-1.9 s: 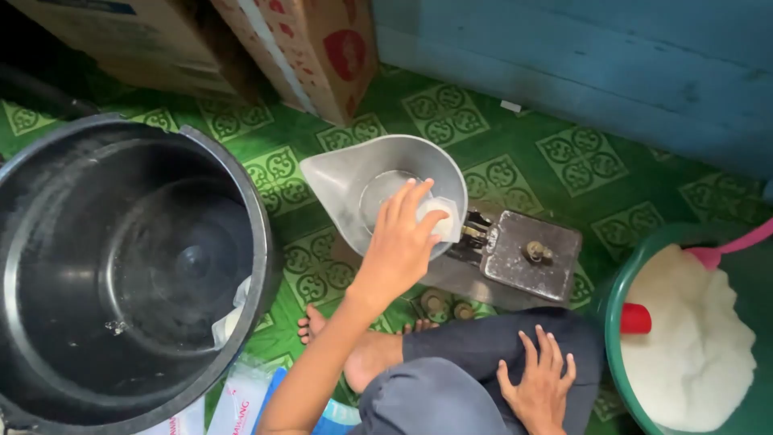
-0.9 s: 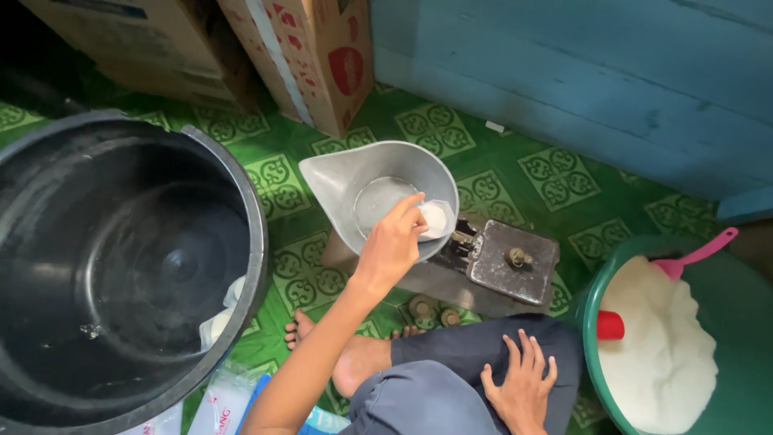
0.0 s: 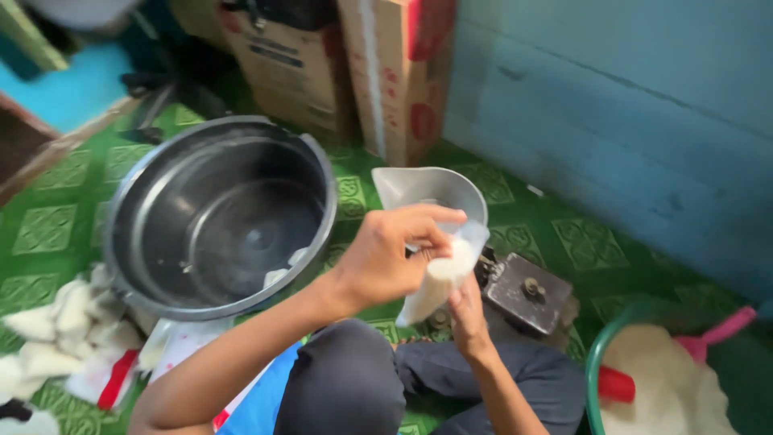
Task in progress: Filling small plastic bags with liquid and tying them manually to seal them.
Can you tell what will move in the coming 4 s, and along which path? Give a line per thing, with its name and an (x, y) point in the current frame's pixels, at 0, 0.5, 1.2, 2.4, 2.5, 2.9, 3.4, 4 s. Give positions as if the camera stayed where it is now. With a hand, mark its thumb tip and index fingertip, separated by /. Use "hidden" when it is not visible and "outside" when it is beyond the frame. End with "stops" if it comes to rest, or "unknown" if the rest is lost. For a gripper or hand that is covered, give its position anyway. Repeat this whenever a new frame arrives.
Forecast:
small clear plastic bag of white sugar: (443, 275) (397, 337) (338, 401) (286, 355) (293, 358) (310, 366) (290, 378) (292, 377)
left hand: (452, 247)/(442, 253) (352, 382)/(343, 383) outside/(305, 407) (289, 377)/(271, 333) (294, 379)/(283, 334) (323, 379)/(319, 341) (329, 403)/(333, 356) (324, 400)/(320, 374)
right hand: (445, 299)/(443, 252) (391, 359)/(391, 323) (333, 433)/(336, 380) (357, 332)/(335, 305) (350, 334)/(352, 305) (346, 374)/(314, 350) (323, 378)/(304, 374) (261, 388)/(291, 340)

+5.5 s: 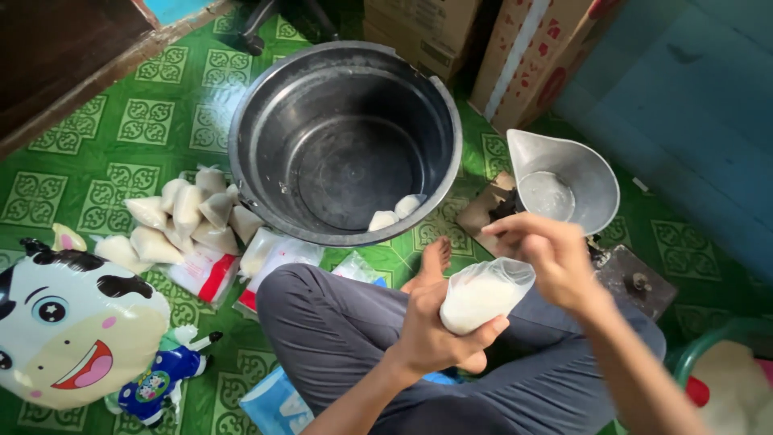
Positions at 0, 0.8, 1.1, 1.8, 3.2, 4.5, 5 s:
small clear plastic bag of white sugar: (483, 297) (439, 289) (430, 275) (440, 282) (414, 296) (427, 300) (470, 314)
left hand: (497, 324)/(490, 293) (463, 309)/(452, 262) (454, 294)/(440, 249) (448, 327)/(438, 244) (433, 315)/(431, 280) (455, 306)/(444, 284) (489, 331)/(476, 291)
right hand: (528, 248)/(494, 234) (453, 368)/(472, 334) (462, 298)/(453, 274) (425, 300)/(403, 290) (470, 286)/(454, 279) (442, 257)/(456, 264) (467, 274)/(512, 269)

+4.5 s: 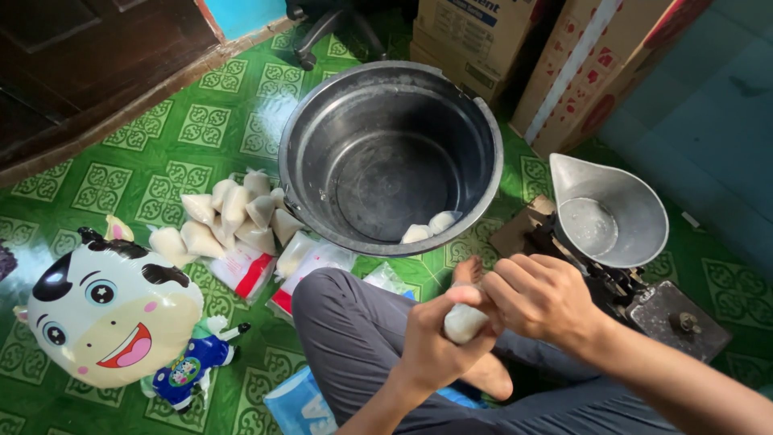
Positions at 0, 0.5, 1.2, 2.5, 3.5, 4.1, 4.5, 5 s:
small clear plastic bag of white sugar: (465, 321) (511, 340) (499, 313) (407, 333) (383, 304) (388, 303) (381, 317) (385, 351)
left hand: (493, 331)/(484, 307) (529, 361)/(517, 319) (522, 323)/(503, 292) (395, 312)/(392, 307) (371, 297)/(359, 298) (362, 297)/(361, 302) (366, 302)/(359, 306) (356, 332)/(360, 335)
right hand: (483, 281)/(497, 289) (511, 300)/(558, 300) (531, 335)/(520, 281) (436, 297)/(438, 305) (384, 292)/(381, 291) (376, 324)/(381, 285) (397, 299)/(401, 304) (384, 334)/(414, 325)

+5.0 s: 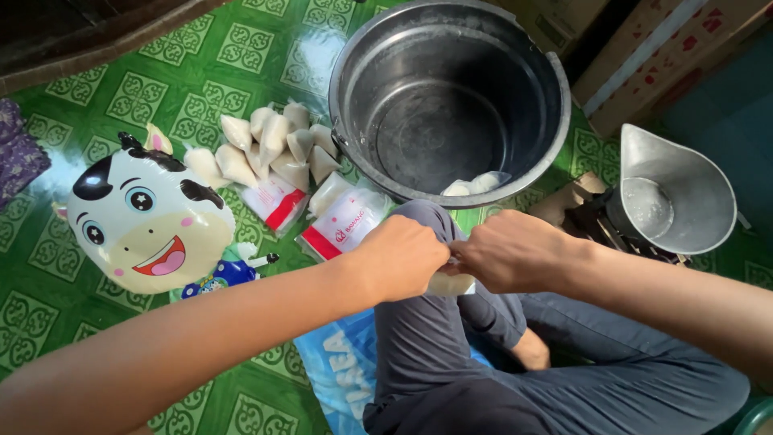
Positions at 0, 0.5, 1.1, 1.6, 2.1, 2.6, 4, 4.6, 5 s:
small clear plastic bag of white sugar: (451, 282) (458, 294) (453, 271) (454, 258) (456, 275) (457, 290) (471, 283) (493, 259) (526, 288)
left hand: (422, 260)/(424, 265) (424, 277)/(445, 282) (426, 268)/(429, 245) (429, 252)/(423, 257) (433, 267)/(425, 275) (432, 287)/(423, 290) (466, 278)/(472, 299) (496, 244)/(480, 251) (613, 245)/(595, 250)
right hand: (454, 264)/(483, 260) (478, 283)/(483, 281) (467, 256)/(477, 258) (469, 250)/(483, 253) (460, 277)/(476, 264) (483, 277)/(494, 282) (484, 274)/(485, 296) (500, 268)/(495, 258) (554, 274)/(568, 252)

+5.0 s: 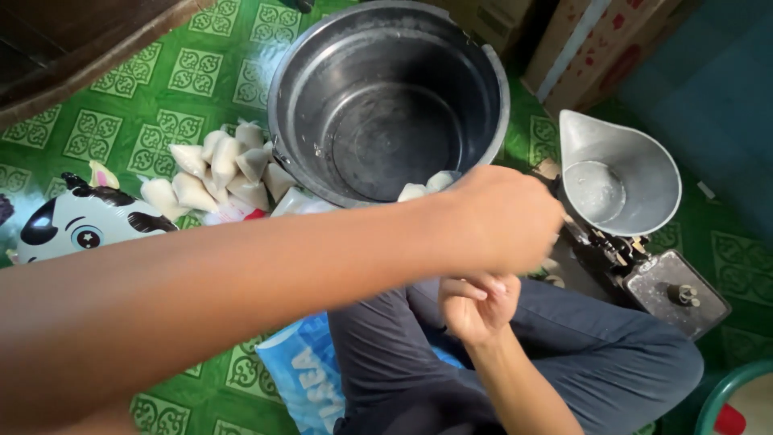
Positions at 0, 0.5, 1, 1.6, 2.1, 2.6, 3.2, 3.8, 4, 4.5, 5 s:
small clear plastic bag of white sugar: (460, 287) (512, 355) (437, 257) (445, 149) (395, 266) (368, 229) (369, 231) (369, 236) stops
left hand: (532, 236)/(521, 242) (499, 325)/(476, 312) (435, 238)/(407, 250) (459, 207)/(453, 215) (379, 258)/(371, 257) (353, 212)/(351, 240) (363, 226)/(366, 238) (368, 225)/(364, 224) (371, 225)/(363, 219) (370, 227)/(360, 194) (368, 227)/(367, 198)
right hand: (489, 269)/(500, 246) (515, 284)/(512, 277) (449, 247)/(483, 249) (443, 229)/(434, 236) (416, 244)/(413, 234) (386, 201)/(396, 227) (383, 227)/(383, 226) (373, 219)/(377, 214) (373, 220)/(373, 216) (374, 226)/(373, 220) (380, 213)/(375, 227)

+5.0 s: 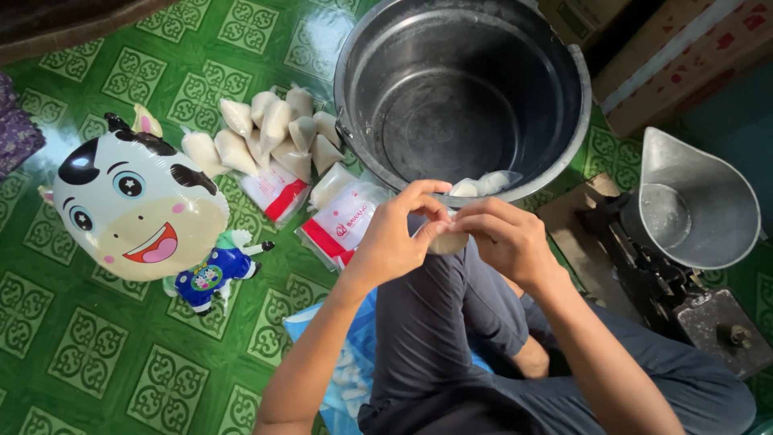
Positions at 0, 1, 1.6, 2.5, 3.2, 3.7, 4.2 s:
left hand: (447, 225)/(453, 194) (442, 238)/(437, 230) (429, 227)/(418, 233) (426, 225)/(425, 233) (437, 229)/(432, 238) (407, 234)/(411, 203) (392, 311)/(378, 277)
right hand: (465, 212)/(457, 226) (450, 236)/(449, 241) (459, 229)/(465, 239) (465, 291)/(476, 253) (473, 261)/(481, 234) (456, 238)/(458, 235) (458, 243)/(463, 235)

